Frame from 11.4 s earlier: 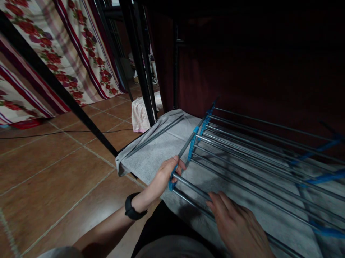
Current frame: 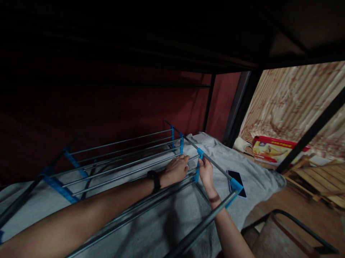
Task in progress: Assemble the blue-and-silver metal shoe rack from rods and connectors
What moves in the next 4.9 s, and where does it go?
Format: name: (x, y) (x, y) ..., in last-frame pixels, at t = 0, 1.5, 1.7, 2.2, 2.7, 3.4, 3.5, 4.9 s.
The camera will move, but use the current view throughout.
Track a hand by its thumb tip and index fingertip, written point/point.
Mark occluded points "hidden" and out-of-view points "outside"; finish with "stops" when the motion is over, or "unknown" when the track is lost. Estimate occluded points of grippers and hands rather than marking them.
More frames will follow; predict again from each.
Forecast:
blue-and-silver shoe rack frame: (132, 179) (137, 176) stops
silver metal rod: (127, 188) (133, 186) stops
left hand: (188, 168)/(190, 160) (195, 161)/(196, 164) (195, 161)/(196, 163) (194, 160)/(196, 158) (187, 165)/(188, 164) (190, 166)/(190, 169) (191, 165)/(190, 169) (193, 163)/(189, 167)

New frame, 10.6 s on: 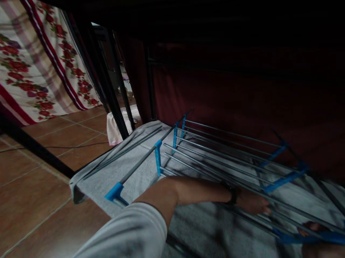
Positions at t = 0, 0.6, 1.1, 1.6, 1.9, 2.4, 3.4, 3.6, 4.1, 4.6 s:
blue-and-silver shoe rack frame: (224, 179) (225, 180) (217, 182) (212, 181) (210, 180) (210, 179) (210, 179) (211, 180) (214, 179) (215, 176)
silver metal rod: (234, 182) (232, 188) (228, 178) (227, 179) (226, 185) (223, 184) (220, 183) (221, 184) (218, 176) (220, 177)
left hand: (269, 219)/(262, 226) (225, 217)/(235, 210) (168, 136)/(168, 138) unknown

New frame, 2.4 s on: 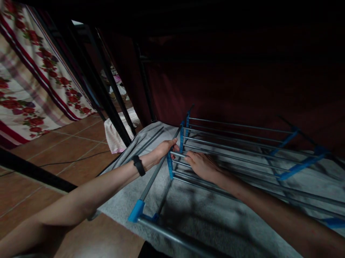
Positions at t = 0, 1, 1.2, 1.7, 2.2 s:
silver metal rod: (243, 179) (239, 178) (240, 179) (235, 172) (237, 172)

